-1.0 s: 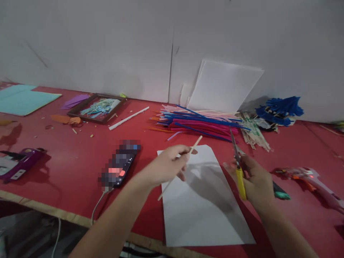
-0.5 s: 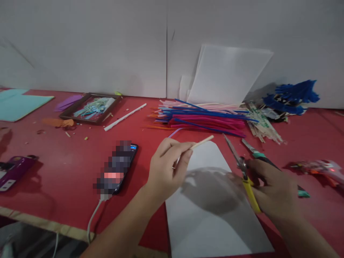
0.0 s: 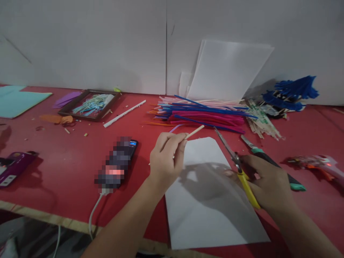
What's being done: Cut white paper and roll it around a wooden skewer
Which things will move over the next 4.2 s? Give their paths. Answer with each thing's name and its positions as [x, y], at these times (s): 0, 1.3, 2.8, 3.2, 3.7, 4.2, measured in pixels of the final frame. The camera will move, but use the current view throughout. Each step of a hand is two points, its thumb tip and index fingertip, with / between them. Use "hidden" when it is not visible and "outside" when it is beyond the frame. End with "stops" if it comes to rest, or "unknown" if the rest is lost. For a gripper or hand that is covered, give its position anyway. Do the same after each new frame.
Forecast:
scissors with yellow and red handles: [239, 169] [229, 176] [236, 187] [237, 186] [236, 187] [234, 185]
long wooden skewer: [178, 143] [184, 148] [199, 167] [206, 169] [204, 169] [200, 168]
left hand: [184, 143]/[189, 139] [189, 147]/[198, 142] [209, 167]/[213, 171] [212, 174]/[219, 170] [210, 173]/[219, 169] [210, 171]/[217, 170]
right hand: [224, 169]/[237, 170] [215, 175]/[229, 177] [232, 183]/[234, 185] [230, 178]/[236, 183] [232, 182]/[236, 184] [229, 183]/[234, 184]

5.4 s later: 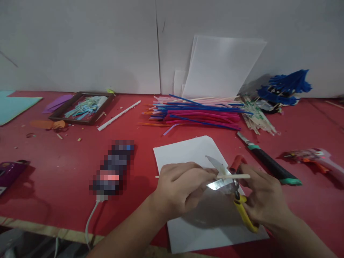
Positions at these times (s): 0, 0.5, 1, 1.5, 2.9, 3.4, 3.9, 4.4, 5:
scissors with yellow and red handles: [235, 188] [232, 185] [233, 187] [231, 185] hidden [227, 184] [229, 185] [225, 181] [238, 154]
long wooden skewer: [203, 176] [200, 174] [203, 176] [200, 174] [200, 174] [198, 172] [200, 173] [195, 170] [163, 152]
left hand: [208, 181]/[218, 182] [201, 177]/[215, 177] [206, 180]/[218, 181] [199, 177]/[216, 177] [204, 176]/[214, 176] [200, 174]/[214, 173] [200, 178]/[215, 177] [201, 174]/[211, 172] [175, 145]/[178, 144]
right hand: [234, 186]/[244, 188] [226, 181]/[235, 182] [231, 183]/[242, 186] [230, 183]/[237, 184] unknown

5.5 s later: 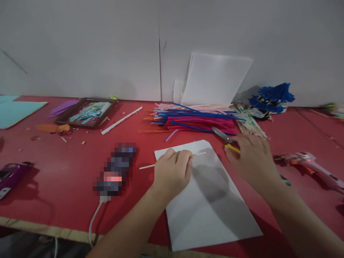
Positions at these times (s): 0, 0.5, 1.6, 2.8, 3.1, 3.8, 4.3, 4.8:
scissors with yellow and red handles: [230, 143] [237, 147] stops
long wooden skewer: [173, 160] [178, 165] [176, 169] [176, 167] [176, 168] [187, 169] hidden hidden
short wooden skewer piece: hidden hidden hidden hidden [207, 168] [210, 159] [207, 171] [216, 187]
left hand: [189, 157]/[189, 160] [188, 165]/[190, 166] [194, 173]/[190, 165] [190, 165]/[196, 165] [191, 166]/[197, 167] [204, 172]/[207, 173] [210, 181]/[217, 180] [223, 195]/[230, 190]
right hand: [223, 148]/[225, 146] [203, 164]/[193, 161] [205, 168]/[194, 166] [207, 160]/[202, 160] [207, 162]/[206, 167] [213, 152]/[210, 168] [219, 161]/[205, 171] [200, 174]/[191, 173]

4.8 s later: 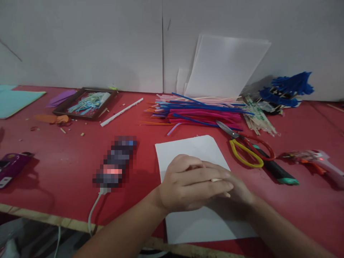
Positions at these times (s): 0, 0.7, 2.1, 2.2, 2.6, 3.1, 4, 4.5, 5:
scissors with yellow and red handles: [244, 143] [244, 143] [237, 140] [238, 139] [257, 129] [256, 129] stops
short wooden skewer piece: [219, 184] [199, 157] hidden hidden hidden hidden hidden hidden hidden
white paper sheet: [203, 188] [203, 188] [203, 188] [203, 188] [203, 188] [203, 188] [202, 187] [205, 209] [203, 202]
black and green utility knife: [271, 166] [271, 166] [271, 166] [271, 166] [271, 166] [271, 166] [288, 183] hidden [306, 138]
left hand: [227, 194]/[235, 189] [214, 163]/[209, 148] [204, 173]/[210, 174] [204, 174]/[210, 175] [206, 175]/[209, 176] [204, 176]/[209, 174] [187, 148]/[182, 140] [194, 162]/[191, 152] [190, 154]/[186, 146]
right hand: [203, 170]/[193, 169] [228, 146]/[217, 147] [233, 140]/[239, 138] [232, 140]/[238, 138] [247, 112]/[256, 126] unknown

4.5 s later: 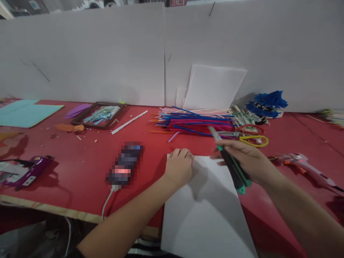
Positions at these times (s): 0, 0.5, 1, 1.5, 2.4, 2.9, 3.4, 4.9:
short wooden skewer piece: hidden hidden [195, 164] [207, 159] [233, 148] stops
white paper sheet: [204, 205] [202, 200] [202, 196] [202, 196] [202, 196] [202, 196] [202, 196] [204, 205]
black and green utility knife: [231, 162] [249, 135] [227, 156] [228, 154] [223, 158] [235, 157] [228, 158] [239, 160]
left hand: [194, 165]/[190, 156] [190, 158]/[186, 151] [189, 158]/[193, 159] [193, 162]/[195, 164] [214, 184]/[210, 171] [221, 191]/[211, 174] [209, 182]/[201, 172] [189, 183]/[186, 168]
right hand: [225, 145]/[221, 136] [231, 135]/[222, 138] [225, 147]/[220, 140] [224, 151]/[222, 139] [217, 148]/[219, 153] [220, 151]/[229, 154] [212, 152]/[212, 152] [237, 146]/[234, 146]

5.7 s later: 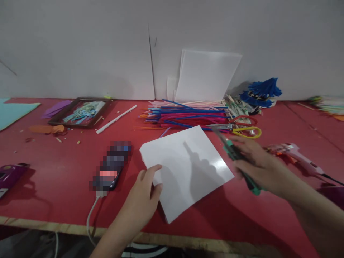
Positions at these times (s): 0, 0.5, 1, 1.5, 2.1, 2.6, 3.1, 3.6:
black and green utility knife: [237, 160] [199, 164] [191, 161] [192, 162] [192, 162] [191, 163] [192, 162] [195, 164]
left hand: [155, 183]/[160, 168] [177, 170]/[178, 150] [175, 159]/[177, 147] [173, 159]/[177, 147] [179, 158]/[178, 147] [171, 159]/[175, 146] [168, 160]/[175, 146] [172, 157]/[175, 145]
right hand: [235, 160]/[227, 142] [198, 166]/[185, 148] [190, 161]/[179, 144] [191, 162]/[179, 145] [190, 162]/[177, 145] [188, 160]/[179, 145] [189, 161]/[178, 145] [189, 160]/[177, 146]

